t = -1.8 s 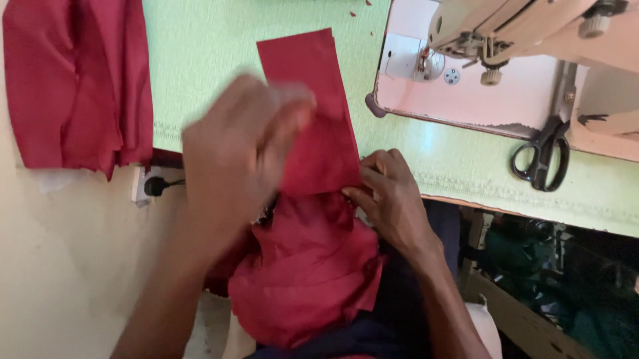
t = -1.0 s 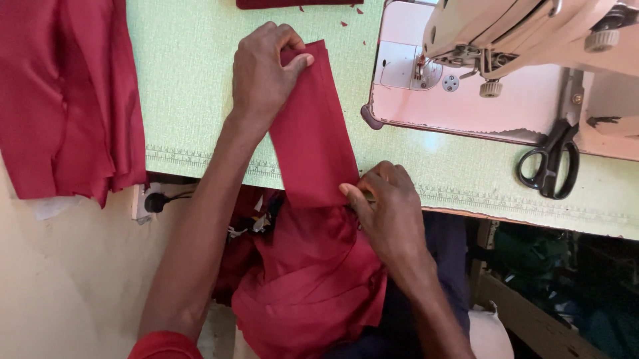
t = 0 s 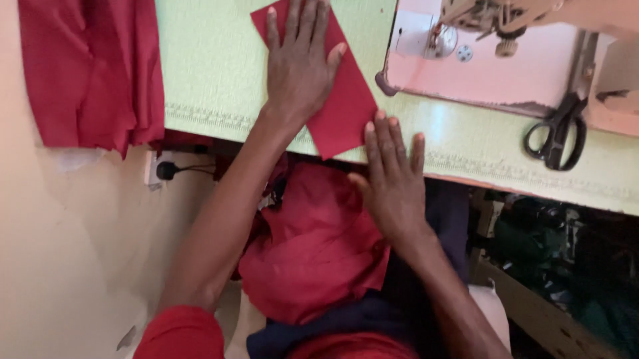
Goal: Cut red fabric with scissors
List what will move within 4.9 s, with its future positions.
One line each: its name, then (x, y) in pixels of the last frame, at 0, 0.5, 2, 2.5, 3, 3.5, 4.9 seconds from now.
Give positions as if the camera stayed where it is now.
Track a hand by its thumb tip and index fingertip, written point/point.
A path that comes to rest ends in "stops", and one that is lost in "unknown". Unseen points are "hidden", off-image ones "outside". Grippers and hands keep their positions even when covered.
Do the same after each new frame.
black-handled scissors: (569, 108) (569, 108) (569, 108) (569, 108) (569, 108) (565, 135) (393, 221)
red fabric strip: (321, 80) (342, 80) (318, 96) (316, 95) (364, 95) (404, 104) (401, 116)
left hand: (342, 46)/outside (327, 55)/(303, 15) (250, 107)/(268, 103) (263, 118)/(264, 109) (316, 121)/(318, 118) (365, 135)/(362, 138) (357, 143)/(349, 147)
right hand: (345, 178)/(363, 129) (380, 162)/(380, 134) (419, 134)/(386, 129) (414, 135)/(384, 132) (462, 123)/(453, 120) (531, 164)/(556, 161) (394, 260)/(406, 274)

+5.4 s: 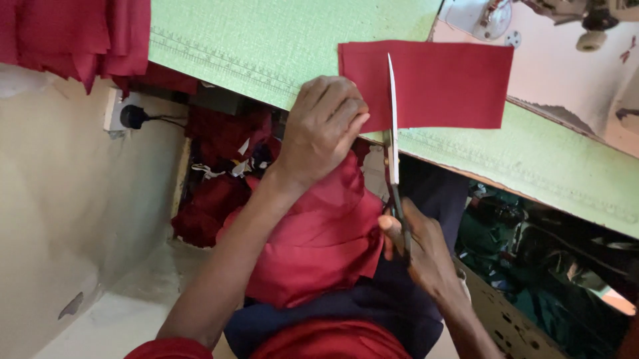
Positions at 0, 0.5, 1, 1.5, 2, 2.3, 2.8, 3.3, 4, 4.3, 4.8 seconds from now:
black-handled scissors: (394, 179) (390, 158) (428, 189) (475, 218) (448, 203) (445, 189) (466, 166) (465, 162) (623, 122) outside outside
red fabric strip: (424, 85) (422, 88) (451, 78) (410, 60) (351, 67) (336, 60) (408, 87) (406, 92) (382, 20) (377, 11) (368, 30)
left hand: (371, 109)/(362, 108) (367, 112)/(359, 111) (383, 137)/(370, 131) (396, 96)/(405, 26) (385, 12)/outside (388, 5)/outside (423, 59)/(422, 35) (422, 62)/(421, 12) outside (335, 74)/(336, 58) (365, 66)/(366, 18)
right hand: (381, 220)/(383, 234) (381, 193)/(380, 210) (408, 228)/(406, 243) (441, 248)/(424, 258) (412, 244)/(409, 254) (410, 240)/(411, 253) (412, 224)/(452, 218) (410, 221)/(451, 217) (553, 164)/(588, 162) (457, 140)/(469, 137) (387, 26)/(387, 17)

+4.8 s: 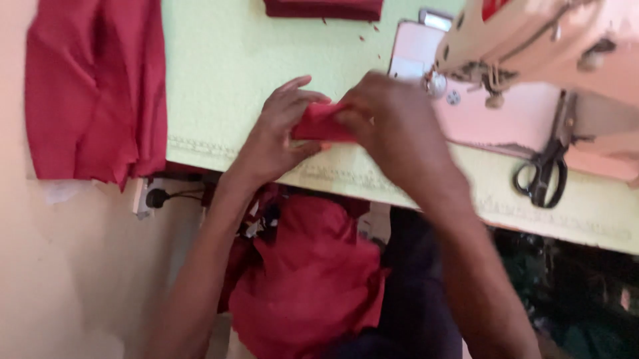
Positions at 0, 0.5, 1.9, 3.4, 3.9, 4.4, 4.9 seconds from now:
red fabric strip: (327, 122) outside hidden hidden hidden hidden hidden
red fabric strip: hidden hidden hidden (345, 178) (341, 178) (342, 199) (335, 198)
left hand: (333, 143)/(329, 109) outside (263, 38)/(254, 20) (323, 66)/(323, 82) (347, 95)/(331, 52) (359, 330)/(362, 289) (360, 343)/(365, 318)
right hand: (343, 115)/(343, 109) outside (401, 175)/(414, 144) (380, 272)/(369, 260) (374, 306)/(377, 276) (376, 312)/(370, 287) (369, 239)/(364, 220)

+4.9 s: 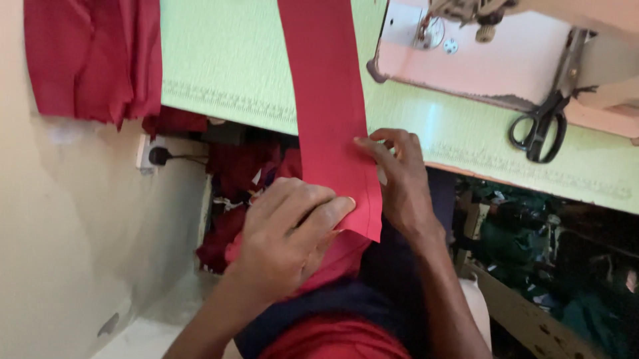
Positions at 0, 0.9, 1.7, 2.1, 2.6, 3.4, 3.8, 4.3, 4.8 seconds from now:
red fabric strip: (327, 105) (327, 85) (315, 73) (321, 66) (334, 75) (316, 81) (316, 86) stops
left hand: (343, 213)/(350, 200) (341, 16)/(331, 10) (351, 60)/(347, 6) (353, 42)/outside (285, 69)/(270, 29) (259, 92)/(267, 87) (257, 95)/(268, 91) (259, 96)/(268, 91) (271, 98)/(269, 95)
right hand: (364, 163)/(358, 141) (352, 151)/(362, 156) (308, 184)/(323, 131) (321, 161)/(329, 120) (403, 135)/(393, 114) (405, 124)/(381, 118) (407, 123)/(382, 118) (409, 128)/(385, 121) (405, 128)/(384, 123)

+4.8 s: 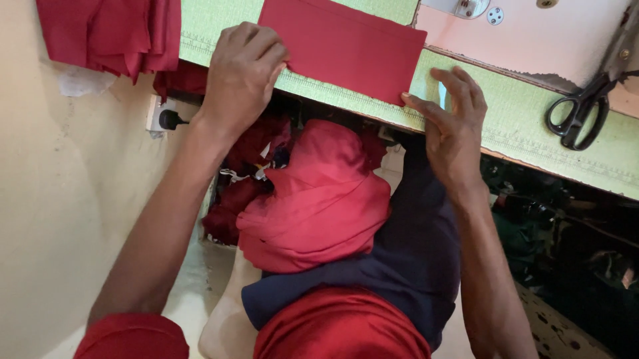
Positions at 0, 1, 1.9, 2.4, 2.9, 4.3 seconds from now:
black-handled scissors: (597, 90) (561, 150) (389, 190) (389, 185) (382, 162) (441, 189)
red fabric strip: (339, 50) (420, 80) (423, 83) (425, 85) (418, 83) (441, 85)
left hand: (284, 62)/(283, 58) (373, 100)/(370, 107) (378, 109)/(371, 106) (370, 105)/(364, 107) (368, 105)/(361, 107) (433, 98)/(459, 51)
right hand: (425, 104)/(405, 97) (535, 191)/(536, 191) (382, 241)/(383, 254) (381, 234)/(385, 250) (378, 210)/(378, 226) (431, 232)/(419, 246)

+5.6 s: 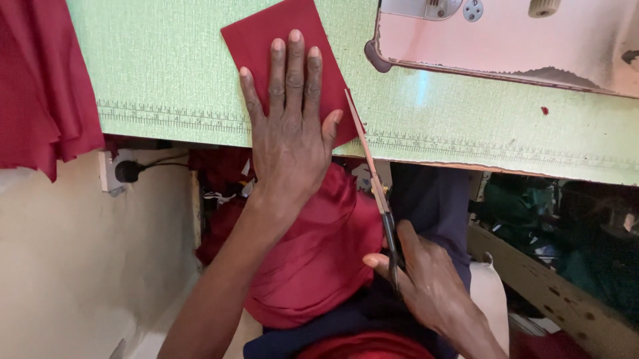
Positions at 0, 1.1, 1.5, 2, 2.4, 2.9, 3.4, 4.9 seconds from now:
black-handled scissors: (381, 199) (380, 200) (376, 185) (469, 215) (413, 170) (417, 152) (578, 101) (552, 87)
red fabric strip: (295, 80) (301, 79) (304, 79) (302, 82) (303, 96) (319, 109) (307, 54) hidden
left hand: (345, 104)/(315, 51) (347, 111)/(319, 55) (349, 113)/(320, 57) (316, 22)/outside (321, 28)/(322, 34) (338, 69)/outside outside (201, 39)/(191, 27)
right hand: (367, 258)/(399, 254) (367, 256)/(395, 262) (364, 238)/(392, 250) (442, 248)/(410, 262) (393, 229)/(428, 217) (404, 211)/(446, 198) (527, 142)/(561, 147) (352, 16)/(377, 39)

